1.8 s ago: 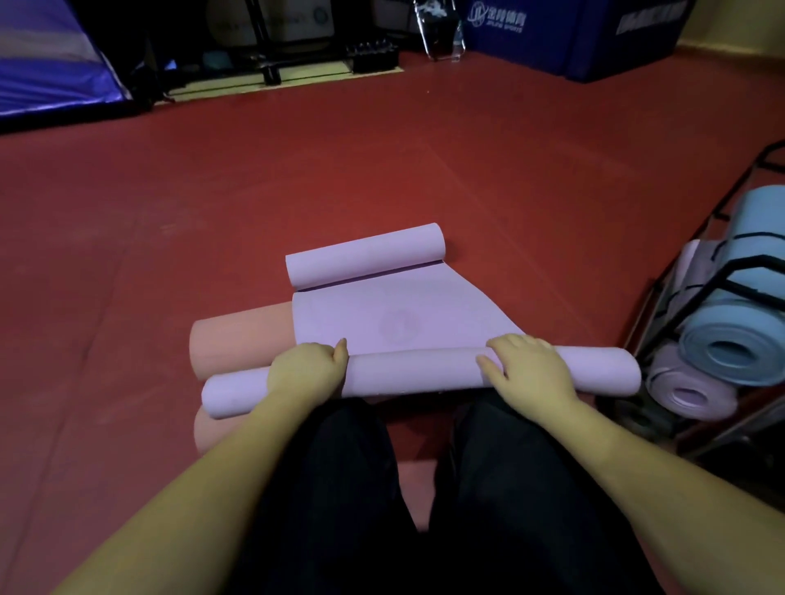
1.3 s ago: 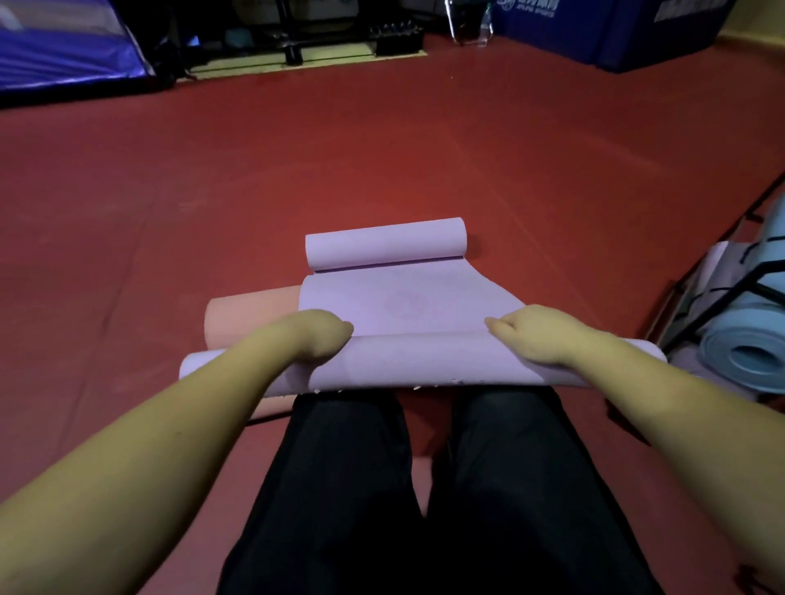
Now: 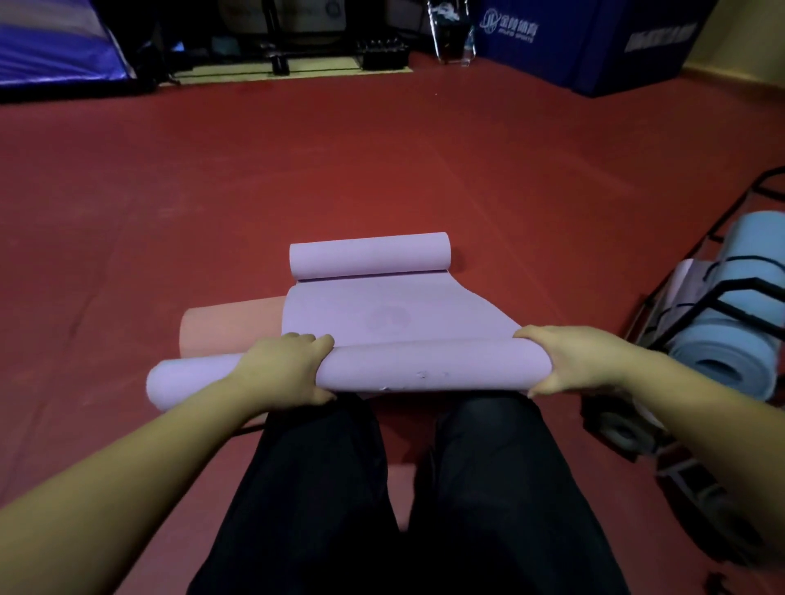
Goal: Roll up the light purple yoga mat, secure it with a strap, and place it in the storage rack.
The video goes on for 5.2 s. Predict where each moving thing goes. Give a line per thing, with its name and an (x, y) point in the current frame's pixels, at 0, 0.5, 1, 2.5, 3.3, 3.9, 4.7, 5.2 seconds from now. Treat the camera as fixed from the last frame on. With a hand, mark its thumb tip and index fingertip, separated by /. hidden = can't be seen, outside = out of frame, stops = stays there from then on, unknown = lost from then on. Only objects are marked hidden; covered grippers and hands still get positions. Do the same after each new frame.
light purple yoga mat: (386, 341) (392, 359) (393, 369) (387, 355) (384, 371) (388, 361) (379, 377) (383, 368)
left hand: (336, 390)/(318, 360) (310, 419)/(303, 375) (309, 437)/(299, 390) (322, 404)/(313, 355) (308, 427)/(316, 400) (324, 386)/(321, 358) (312, 440)/(311, 393) (311, 413)/(325, 390)
right hand: (530, 400)/(513, 352) (509, 346)/(529, 382) (519, 376)/(537, 393) (472, 339)/(502, 360) (486, 369)/(511, 375) (481, 338)/(507, 366) (462, 354)/(483, 357) (484, 371)/(498, 362)

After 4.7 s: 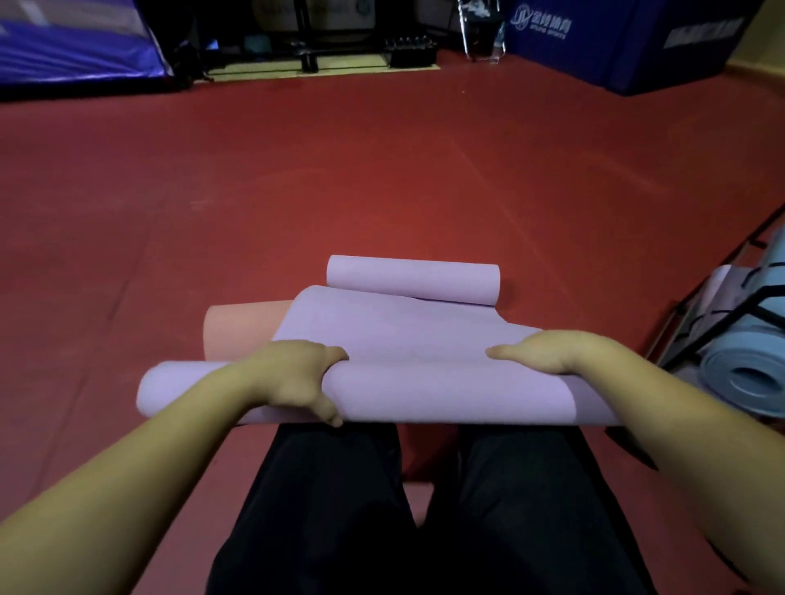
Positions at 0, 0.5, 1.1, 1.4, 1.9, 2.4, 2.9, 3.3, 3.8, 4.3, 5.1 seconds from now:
light purple yoga mat: (405, 366) (409, 358) (409, 350) (411, 351) (410, 360) (409, 356) (413, 351) (413, 369) (412, 359) (412, 348) (420, 366)
left hand: (340, 421)/(340, 378) (340, 397)/(352, 376) (355, 414)/(348, 340) (357, 392)/(353, 345) (353, 397)/(362, 372) (359, 361)/(359, 339) (363, 395)/(356, 331) (356, 409)/(358, 363) (361, 372)/(367, 350) (374, 400)/(356, 331) (363, 392)/(371, 358)
right hand: (488, 348)/(507, 352) (510, 364)/(523, 357) (501, 324)/(519, 348) (503, 320)/(521, 334) (509, 339)/(525, 358) (495, 327)/(516, 346) (489, 319)/(510, 329) (490, 334)/(504, 345) (487, 345)/(517, 356) (479, 310)/(503, 329) (492, 309)/(512, 334)

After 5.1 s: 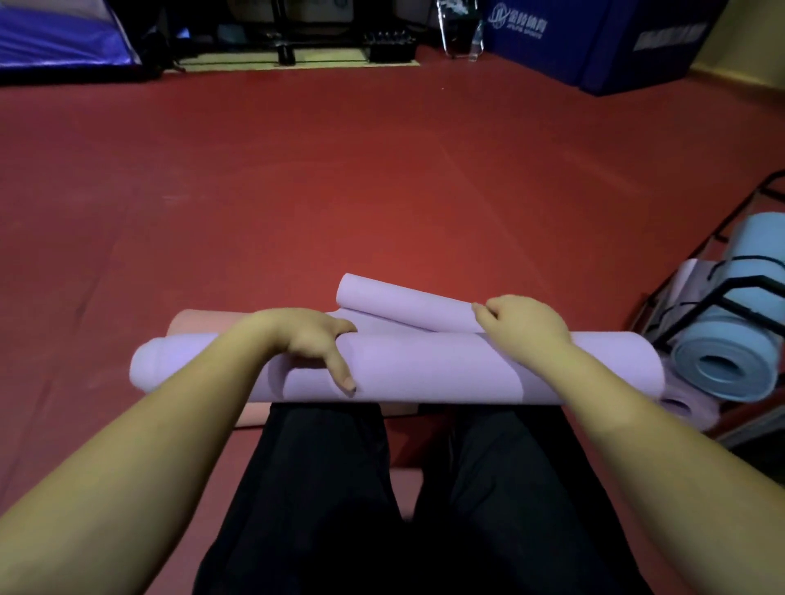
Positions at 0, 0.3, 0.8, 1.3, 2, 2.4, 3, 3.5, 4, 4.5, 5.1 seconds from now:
light purple yoga mat: (407, 362) (405, 356) (407, 348) (417, 371) (412, 355) (411, 348) (419, 364) (417, 350) (416, 340) (422, 363) (418, 350)
left hand: (350, 390)/(357, 355) (351, 375)/(360, 356) (359, 404)/(355, 324) (369, 408)/(373, 356) (373, 364)/(382, 352) (386, 417)/(371, 334) (385, 401)/(382, 352) (390, 361)/(396, 336) (375, 381)/(382, 308) (382, 398)/(396, 335) (392, 352)/(390, 314)
right hand: (477, 304)/(497, 329) (470, 341)/(499, 354) (467, 312)/(484, 321) (483, 329)/(499, 332) (476, 327)/(501, 344) (469, 303)/(487, 320) (465, 310)/(480, 327) (464, 322)/(488, 325) (453, 295)/(475, 314) (454, 306)/(471, 320) (454, 312)/(479, 319)

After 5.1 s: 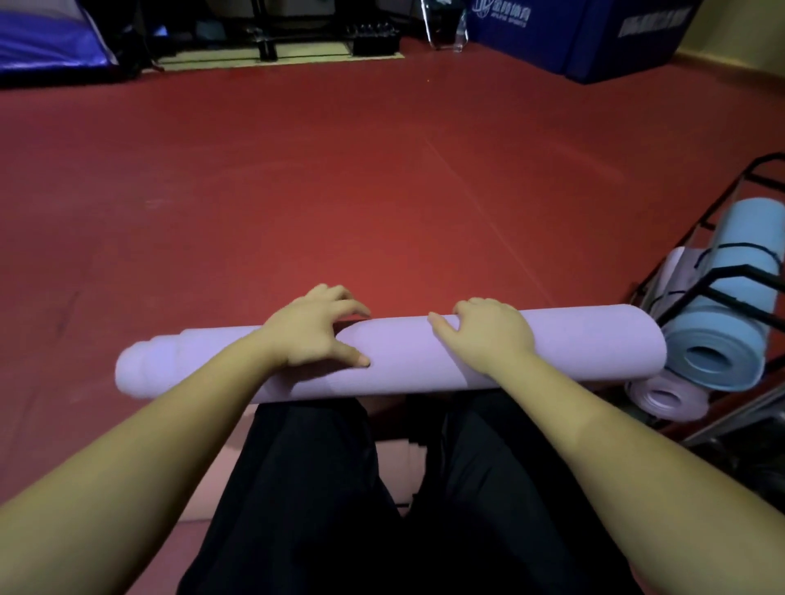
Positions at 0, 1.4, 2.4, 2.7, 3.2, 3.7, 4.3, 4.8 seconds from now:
light purple yoga mat: (399, 356) (397, 335) (408, 359) (397, 346) (403, 340) (395, 382) (390, 356) (396, 342)
left hand: (370, 360)/(370, 319) (360, 382)/(364, 290) (361, 422)/(360, 319) (357, 385)/(361, 306) (358, 395)/(362, 309) (361, 429)/(373, 340) (366, 357)/(368, 318) (357, 398)/(374, 313)
right hand: (435, 315)/(462, 321) (439, 270)/(470, 286) (429, 297)/(441, 312) (429, 308)/(451, 314) (428, 288)/(451, 302) (431, 317)/(451, 322) (435, 306)/(455, 323) (414, 287)/(435, 295)

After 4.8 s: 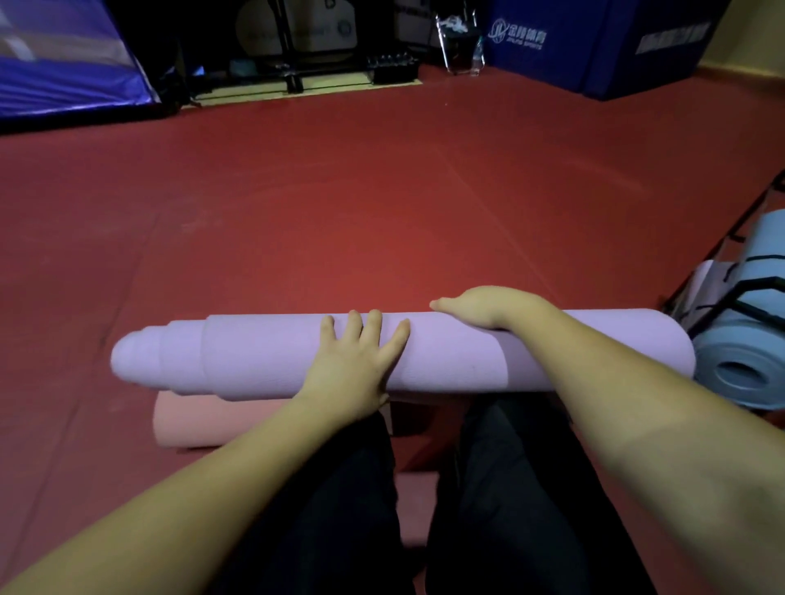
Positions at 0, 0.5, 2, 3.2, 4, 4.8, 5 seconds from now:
light purple yoga mat: (415, 353) (406, 376) (399, 352) (406, 352) (420, 372) (433, 358) (425, 357)
left hand: (377, 407)/(393, 325) (377, 429)/(386, 339) (380, 391)/(381, 311) (371, 414)/(384, 327) (383, 420)/(398, 326) (392, 298)/(371, 310) (391, 292)/(362, 314)
right hand: (432, 300)/(453, 309) (431, 312)/(450, 328) (426, 296)/(437, 309) (425, 299)/(443, 312) (437, 310)/(437, 304) (461, 302)/(466, 315) (442, 320)/(458, 316)

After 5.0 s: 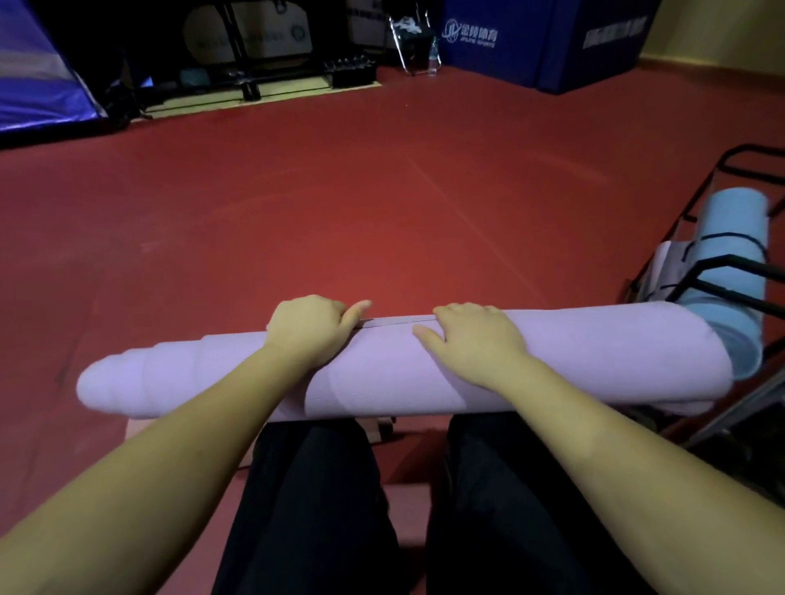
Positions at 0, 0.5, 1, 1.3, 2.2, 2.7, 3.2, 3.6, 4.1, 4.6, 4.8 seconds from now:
light purple yoga mat: (407, 366) (404, 359) (416, 345) (456, 162) (422, 311) (419, 353) (442, 325) (440, 338) (422, 382) (425, 374) (419, 406)
left hand: (366, 302)/(338, 327) (394, 380)/(369, 310) (398, 339)/(374, 309) (376, 195)/(368, 210) (365, 305)/(392, 305) (374, 340)/(391, 340) (354, 283)/(403, 281) (366, 308)/(408, 309) (354, 306)/(391, 303) (364, 298)/(377, 285) (382, 345)/(385, 326)
right hand: (421, 326)/(437, 320) (432, 308)/(436, 323) (443, 359)/(419, 344) (480, 196)/(447, 180) (471, 229)/(442, 245) (471, 306)/(448, 313) (521, 218)/(467, 221) (489, 261)/(462, 281) (474, 294)/(451, 304) (466, 268)/(444, 277) (444, 315)/(427, 324)

